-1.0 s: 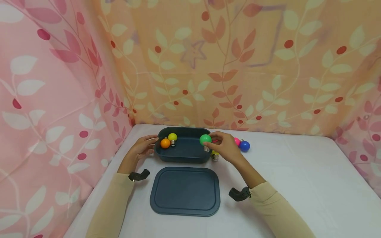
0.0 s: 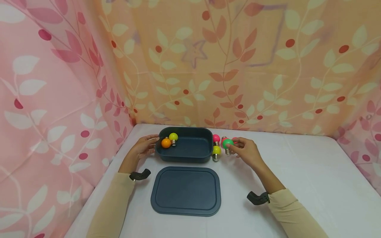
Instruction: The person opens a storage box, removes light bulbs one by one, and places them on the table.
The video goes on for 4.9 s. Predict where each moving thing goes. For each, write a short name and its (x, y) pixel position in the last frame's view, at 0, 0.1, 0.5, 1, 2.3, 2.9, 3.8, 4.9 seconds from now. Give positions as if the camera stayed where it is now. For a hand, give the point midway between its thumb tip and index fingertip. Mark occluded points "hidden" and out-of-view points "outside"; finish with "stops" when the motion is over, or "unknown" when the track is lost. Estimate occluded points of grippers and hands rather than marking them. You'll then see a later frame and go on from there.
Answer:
green light bulb: (227, 145) (228, 146) (227, 148) (227, 151) stops
right hand: (229, 144) (229, 145) (228, 148) (227, 150) (228, 152) (227, 155) (234, 147) (222, 150)

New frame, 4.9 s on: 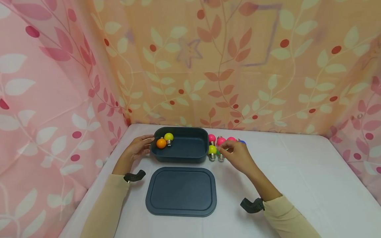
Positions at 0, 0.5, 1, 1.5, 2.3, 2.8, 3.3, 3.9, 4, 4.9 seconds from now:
orange light bulb: (161, 143) (161, 143) (161, 143) (161, 143) (161, 143) (161, 143) (159, 148) (162, 147) (163, 148) (177, 149)
right hand: (217, 150) (199, 159) (177, 151) (168, 144) (162, 140) (158, 142) (156, 148) (159, 147) (160, 147) (173, 149)

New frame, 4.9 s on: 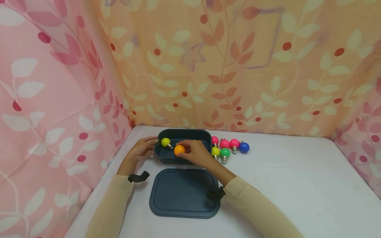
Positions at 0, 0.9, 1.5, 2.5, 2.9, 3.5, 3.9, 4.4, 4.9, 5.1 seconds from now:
orange light bulb: (180, 151) (200, 154) (220, 157) (239, 158) (239, 160) stops
right hand: (176, 150) (198, 154) (218, 157) (238, 159) stops

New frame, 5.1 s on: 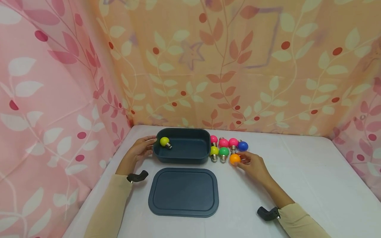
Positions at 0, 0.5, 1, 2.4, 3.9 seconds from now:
right hand: (237, 160) (238, 159) (240, 154) (206, 156) (173, 147)

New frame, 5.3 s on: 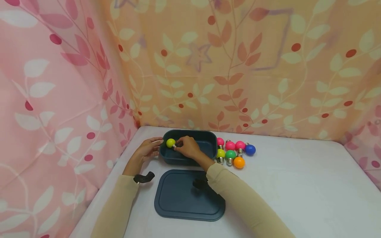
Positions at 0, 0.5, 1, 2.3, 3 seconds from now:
yellow light bulb: (171, 143) (171, 144) (171, 143) (182, 139) (193, 141)
right hand: (174, 147) (174, 147) (174, 147) (184, 145) (196, 148)

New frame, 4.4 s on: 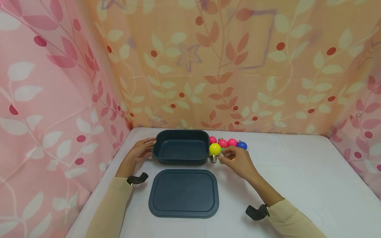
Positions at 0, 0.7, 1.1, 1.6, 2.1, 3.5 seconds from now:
yellow light bulb: (215, 150) (235, 152) (242, 152) (244, 155) (243, 158) (241, 158)
right hand: (220, 157) (239, 160) (246, 160) (247, 163) stops

